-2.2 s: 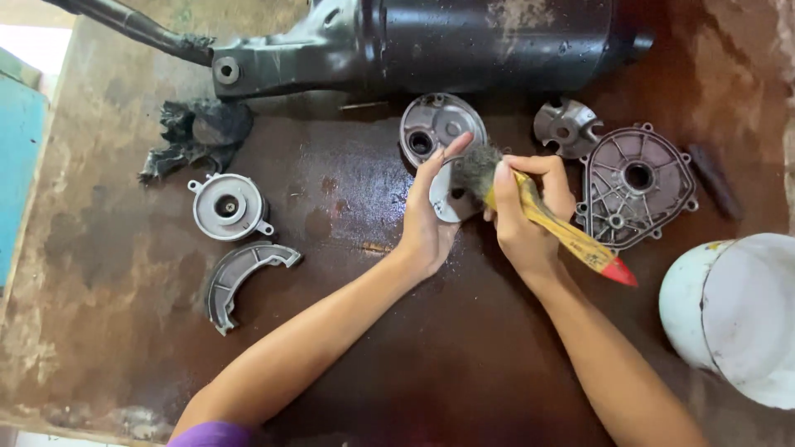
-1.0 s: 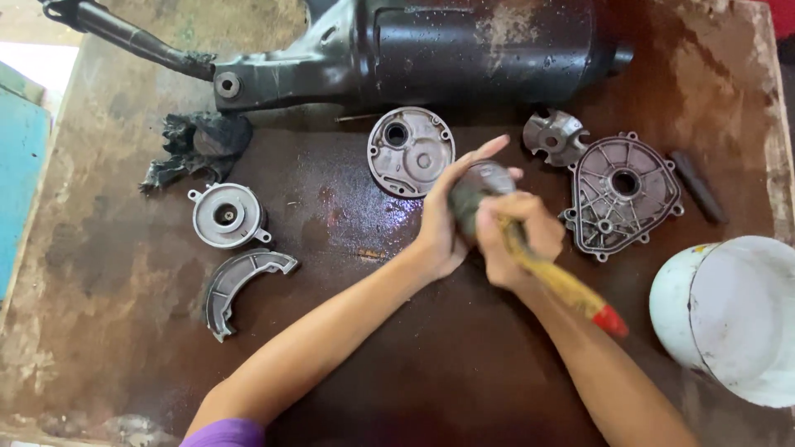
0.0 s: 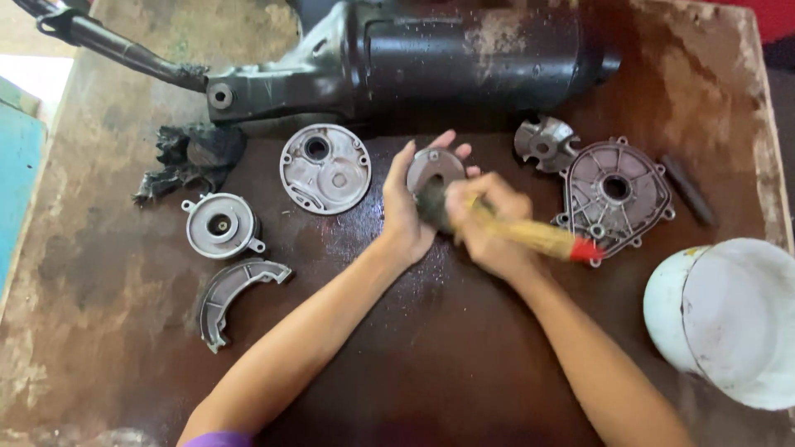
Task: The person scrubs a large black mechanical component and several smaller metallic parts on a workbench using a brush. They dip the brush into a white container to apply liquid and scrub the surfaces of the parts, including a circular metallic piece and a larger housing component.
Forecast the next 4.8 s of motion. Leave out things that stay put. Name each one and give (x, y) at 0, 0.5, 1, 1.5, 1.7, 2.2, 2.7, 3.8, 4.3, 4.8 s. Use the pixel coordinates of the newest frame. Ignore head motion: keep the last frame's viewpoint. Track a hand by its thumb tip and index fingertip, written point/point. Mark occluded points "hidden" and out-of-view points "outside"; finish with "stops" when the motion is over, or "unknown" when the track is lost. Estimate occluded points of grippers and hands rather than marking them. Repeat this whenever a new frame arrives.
yellow brush with red tip: (509, 228) (519, 232) (515, 228) (514, 240) (513, 245) (510, 242) (510, 245) (508, 232) (504, 231) (509, 242)
small metal disc with center hole: (436, 183) (438, 185) (439, 185) (445, 192) (445, 193) (438, 189) (438, 189) (441, 185) (440, 186) (448, 195)
right hand: (453, 199)/(459, 196) (467, 197)/(471, 200) (462, 197)/(467, 194) (452, 202)/(453, 198) (451, 205)/(455, 197) (450, 222)/(451, 218) (452, 216)/(457, 210) (453, 209)/(456, 201) (445, 218)/(442, 204) (447, 212)/(449, 195)

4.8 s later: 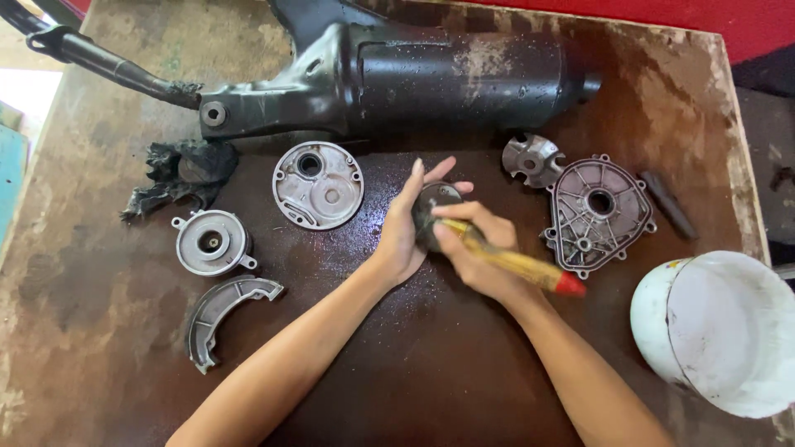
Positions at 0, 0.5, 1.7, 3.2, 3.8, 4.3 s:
yellow brush with red tip: (499, 257) (503, 264) (519, 227) (505, 243) (516, 235) (513, 239)
left hand: (415, 163)/(454, 160) (399, 160)/(448, 156) (398, 158)/(445, 156) (408, 162)/(444, 157) stops
right hand: (439, 228)/(440, 212) (442, 230)/(447, 214) (481, 191)/(480, 183) (452, 218)/(450, 212) (472, 199)/(475, 190) (462, 209)/(460, 205)

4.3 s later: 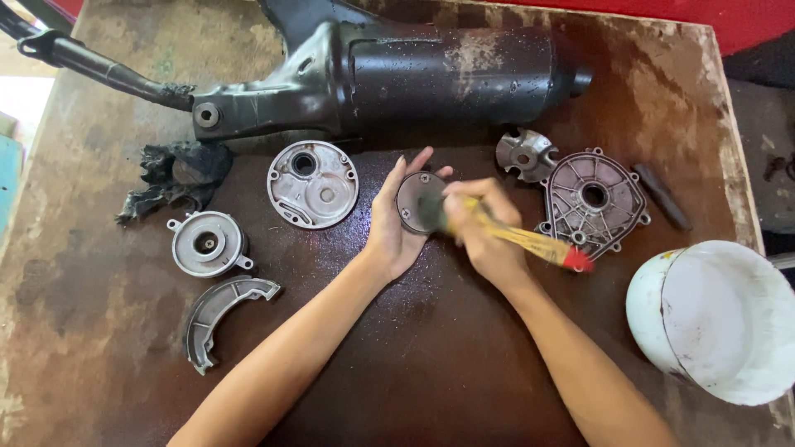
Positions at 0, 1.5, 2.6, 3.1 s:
yellow brush with red tip: (503, 232) (487, 239) (490, 239) (501, 228)
right hand: (452, 203)/(450, 199) (432, 226)/(431, 219) (431, 225)/(429, 221) (452, 202)/(449, 194)

